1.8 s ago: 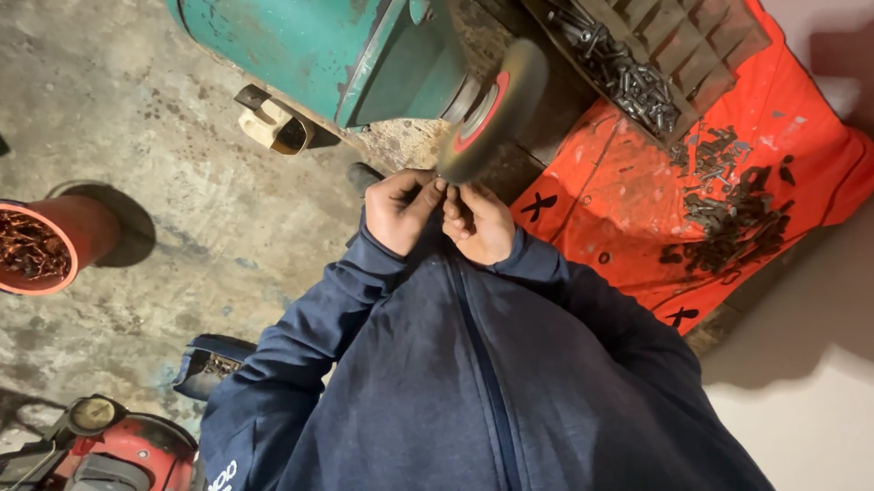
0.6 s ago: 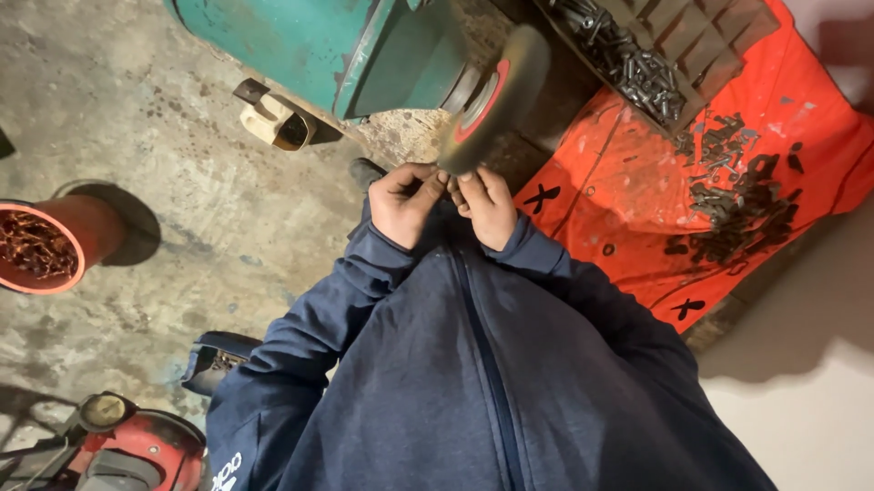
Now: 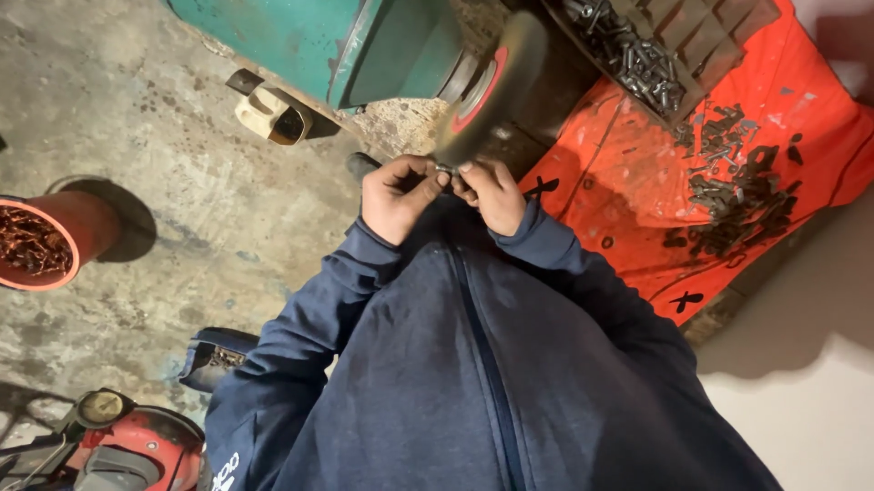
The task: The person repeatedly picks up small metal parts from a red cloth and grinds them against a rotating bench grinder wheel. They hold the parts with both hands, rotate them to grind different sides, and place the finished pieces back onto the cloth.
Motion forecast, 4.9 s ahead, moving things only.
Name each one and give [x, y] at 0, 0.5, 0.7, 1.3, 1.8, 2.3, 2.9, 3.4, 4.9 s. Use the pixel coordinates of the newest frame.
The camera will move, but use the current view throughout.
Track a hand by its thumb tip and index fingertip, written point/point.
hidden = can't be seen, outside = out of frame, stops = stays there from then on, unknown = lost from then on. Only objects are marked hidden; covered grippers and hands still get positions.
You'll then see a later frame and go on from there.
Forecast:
short steel bolt: [447, 169] [449, 170] [448, 169] [454, 176] [442, 180] [431, 183] [553, 144] hidden hidden
left hand: [439, 178]/[438, 175] [441, 180]/[441, 168] [442, 175]/[440, 169] [448, 180]/[444, 177] [443, 171]/[436, 173] [438, 195]/[434, 186] [551, 147]/[560, 144] [617, 113]/[638, 102] [677, 250]/[684, 241]
right hand: [465, 162]/[453, 178] [456, 174]/[458, 165] [458, 168]/[460, 159] [469, 172]/[458, 186] [461, 171]/[449, 185] [439, 185]/[423, 188] [496, 307]/[485, 306] [508, 295]/[500, 290] [497, 319]/[500, 307]

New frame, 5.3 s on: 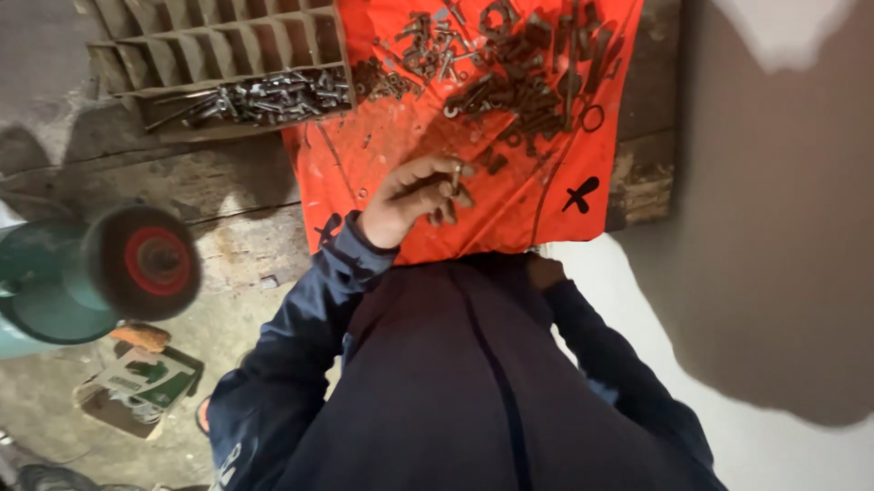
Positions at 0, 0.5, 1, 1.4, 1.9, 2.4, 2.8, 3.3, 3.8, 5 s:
long thin bolt: [455, 177] [440, 183] [410, 178] [408, 186] [396, 185] [392, 184] [398, 199] [387, 210] [371, 215] [268, 293]
left hand: [443, 190]/[463, 171] [431, 192]/[442, 179] [405, 187]/[411, 173] [404, 190]/[407, 173] [393, 191]/[391, 182] [390, 190]/[389, 183] [389, 202]/[391, 182] [381, 214]/[384, 202] [369, 225]/[373, 209] [247, 311]/[250, 308]
right hand: [527, 266]/[531, 260] [523, 273]/[518, 248] [518, 232]/[514, 221] [522, 239]/[517, 234] [545, 215]/[528, 212] [537, 215]/[517, 216] [525, 234]/[514, 235] [531, 272]/[528, 265] [516, 268]/[507, 256] [283, 291]/[289, 288]

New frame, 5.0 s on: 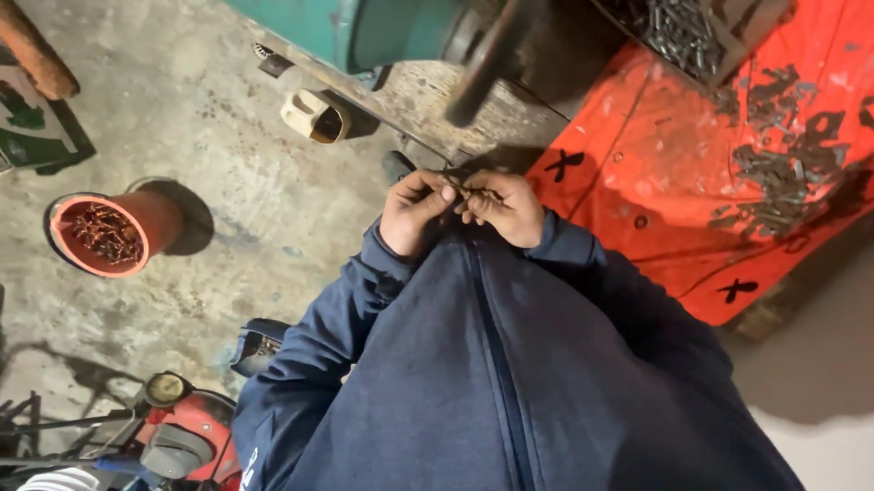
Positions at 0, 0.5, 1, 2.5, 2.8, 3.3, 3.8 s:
long thin bolt: [464, 190] [443, 153] [446, 156] [449, 155] [446, 151] [457, 151] [443, 156]
left hand: [444, 191]/[447, 190] [425, 158]/[425, 155] [430, 153]/[431, 152] [434, 149]/[437, 153] [429, 147]/[435, 151] [438, 149]/[447, 154] [425, 156]/[428, 151]
right hand: [472, 198]/[463, 195] [472, 157]/[461, 169] [474, 163]/[464, 166] [480, 158]/[473, 161] [474, 159]/[466, 161] [488, 154]/[478, 166] [473, 156]/[464, 177]

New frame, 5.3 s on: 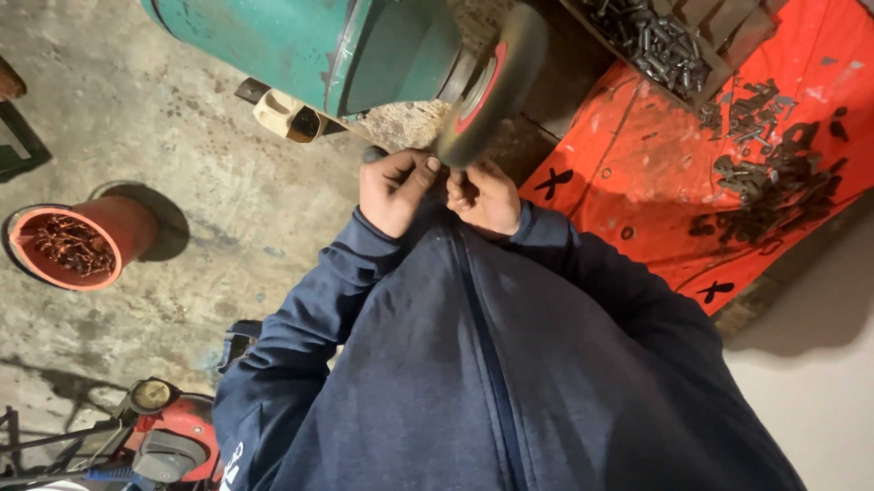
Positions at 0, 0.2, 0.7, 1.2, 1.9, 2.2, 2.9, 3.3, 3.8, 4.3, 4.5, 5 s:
left hand: [433, 161]/[436, 170] [441, 164]/[446, 172] [427, 162]/[431, 168] [428, 165]/[429, 168] [435, 167]/[437, 169] [432, 164]/[435, 169] [436, 164]/[440, 170] [435, 164]/[437, 164] [441, 166]/[443, 162] [429, 173]/[429, 173] [435, 187]/[432, 189] [434, 171]/[433, 164]
right hand: [473, 164]/[461, 172] [483, 155]/[473, 178] [470, 160]/[459, 179] [467, 162]/[453, 171] [472, 169]/[475, 174] [470, 164]/[462, 166] [477, 159]/[464, 174] [474, 161]/[462, 170] [454, 169]/[447, 171] [437, 179]/[441, 154] [441, 191]/[437, 173] [453, 170]/[461, 161]

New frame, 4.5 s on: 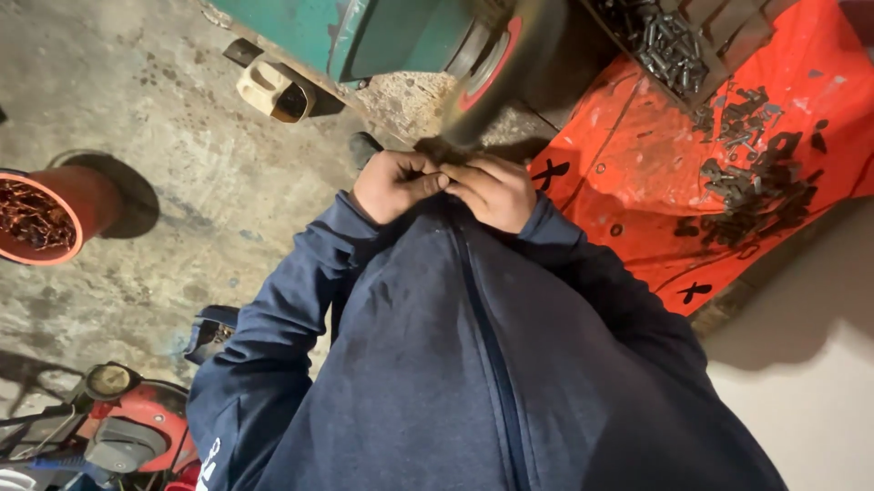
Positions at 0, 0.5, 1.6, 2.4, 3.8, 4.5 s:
left hand: [443, 180]/[439, 182] [446, 163]/[444, 156] [447, 156]/[444, 153] [450, 162]/[447, 153] [452, 175]/[452, 166] [468, 210]/[455, 216]
right hand: [450, 184]/[447, 166] [463, 163]/[472, 155] [470, 154]/[460, 164] [473, 157]/[460, 167] [469, 159]/[458, 167] [667, 71]/[685, 62]

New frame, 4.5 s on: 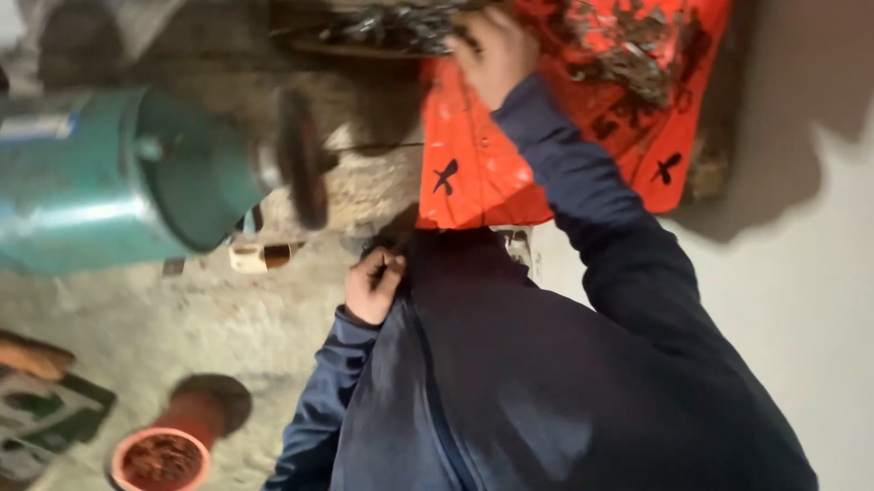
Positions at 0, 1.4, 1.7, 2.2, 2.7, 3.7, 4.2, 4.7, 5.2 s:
stubby hex bolt: hidden hidden [438, 238] [347, 261] [343, 239] [333, 228] [335, 233] [336, 250] [334, 237]
left hand: [398, 259]/[392, 270] [473, 214]/[469, 202] [427, 252]/[434, 245] [337, 276]/[331, 254] [338, 248]/[325, 240] [333, 246]/[323, 226] [334, 253]/[322, 229] [331, 264]/[325, 239] [332, 250]/[339, 240]
right hand: [450, 37]/[458, 19] [518, 169]/[513, 162] [438, 249]/[434, 221] [353, 266]/[346, 254] [350, 248]/[346, 242] [335, 235]/[339, 243] [338, 238]/[340, 244] [346, 250]/[340, 241] [338, 239]/[329, 229]

